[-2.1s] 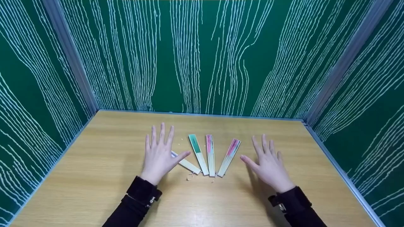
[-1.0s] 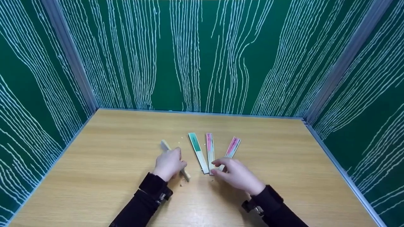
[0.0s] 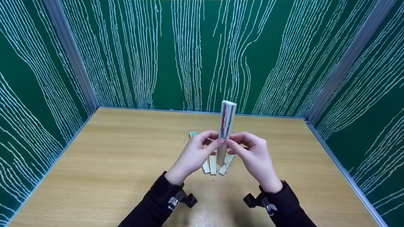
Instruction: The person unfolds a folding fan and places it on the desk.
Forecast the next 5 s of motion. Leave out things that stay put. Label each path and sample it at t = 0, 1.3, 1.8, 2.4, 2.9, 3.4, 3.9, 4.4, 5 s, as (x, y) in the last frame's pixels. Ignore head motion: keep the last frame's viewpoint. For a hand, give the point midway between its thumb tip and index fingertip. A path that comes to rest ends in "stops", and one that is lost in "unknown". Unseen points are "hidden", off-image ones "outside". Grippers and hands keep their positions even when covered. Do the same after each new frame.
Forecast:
white folding fan with red blossoms: (225, 133) (230, 126) (228, 119) (226, 115) (226, 113) (227, 110) (226, 107) (224, 101) (222, 96)
left hand: (231, 138) (227, 135) (220, 130) (216, 127) (213, 124) (210, 122) (206, 119) (201, 116) (197, 114)
right hand: (235, 139) (247, 136) (253, 134) (256, 131) (261, 128) (264, 127) (266, 125) stops

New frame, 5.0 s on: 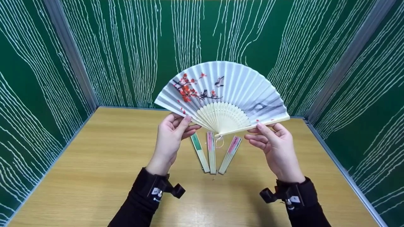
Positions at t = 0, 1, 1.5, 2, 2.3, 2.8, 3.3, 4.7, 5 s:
white folding fan with red blossoms: (222, 95) (218, 90) (210, 109) (215, 113) (210, 122) (222, 121) (232, 135) (293, 141) (291, 142)
left hand: (197, 113) (191, 111) (197, 115) (204, 120) (203, 123) (206, 126) (215, 140) (235, 183) (230, 175)
right hand: (267, 124) (266, 124) (237, 142) (233, 143) (234, 143) (236, 146) (244, 152) (278, 144) (239, 158)

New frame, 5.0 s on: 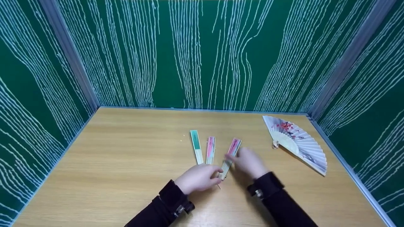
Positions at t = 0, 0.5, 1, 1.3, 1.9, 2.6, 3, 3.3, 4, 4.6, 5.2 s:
pink and pale blue folding fan: (230, 159) (235, 165) (211, 144) (210, 149) (212, 145) (215, 136) (216, 134) (215, 129) (216, 122) (215, 116) (213, 109)
pink and pale blue folding fan: (210, 157) (179, 144) (158, 145) stops
green folding fan: (198, 151) (173, 143) (150, 144) stops
left hand: (231, 175) (203, 156) (225, 138) (225, 139) (223, 138) (217, 134) (214, 132) (212, 130) (206, 126) (203, 122) (199, 120)
right hand: (241, 157) (245, 167) (225, 153) (233, 144) (240, 139) (249, 133) (254, 130) (259, 128) (266, 125) (270, 123) (274, 121)

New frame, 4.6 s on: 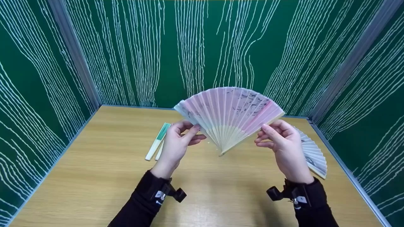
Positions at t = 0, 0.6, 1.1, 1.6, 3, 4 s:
pink and pale blue folding fan: (228, 116) (227, 109) (226, 105) (224, 100) (222, 90) (203, 96)
left hand: (206, 123) (202, 121) (199, 119) (196, 116) (190, 114) (206, 124)
right hand: (273, 125) (276, 124) (277, 124) (277, 122) (279, 125) (237, 144)

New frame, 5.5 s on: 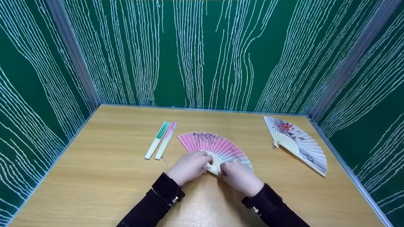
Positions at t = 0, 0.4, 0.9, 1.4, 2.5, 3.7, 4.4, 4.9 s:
pink and pale blue folding fan: (216, 153) (228, 149) (247, 145) (249, 145) (251, 156) stops
pink and pale blue folding fan: (166, 141) (166, 141) (168, 137) (173, 140) (230, 139) (226, 141) (228, 135) (228, 129)
left hand: (216, 166) (212, 164) (182, 147) (174, 147) (229, 154) (227, 140) (223, 136) (219, 132)
right hand: (231, 173) (241, 167) (258, 160) (251, 157) (238, 142) (241, 146) (246, 141) (252, 139)

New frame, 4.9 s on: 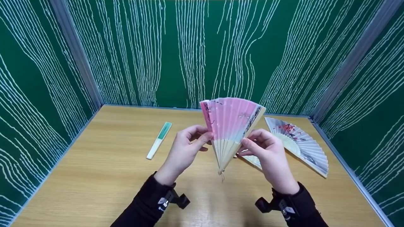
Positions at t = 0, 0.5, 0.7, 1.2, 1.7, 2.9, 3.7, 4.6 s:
pink and pale blue folding fan: (230, 129) (230, 127) (228, 127) (229, 124) (229, 121) (229, 114) (229, 106) (229, 100)
left hand: (221, 132) (219, 130) (218, 130) (214, 128) (213, 126) (204, 121) (199, 118) (196, 117)
right hand: (253, 139) (253, 138) (254, 138) (259, 134) (263, 131) (269, 129) (274, 127) (277, 126)

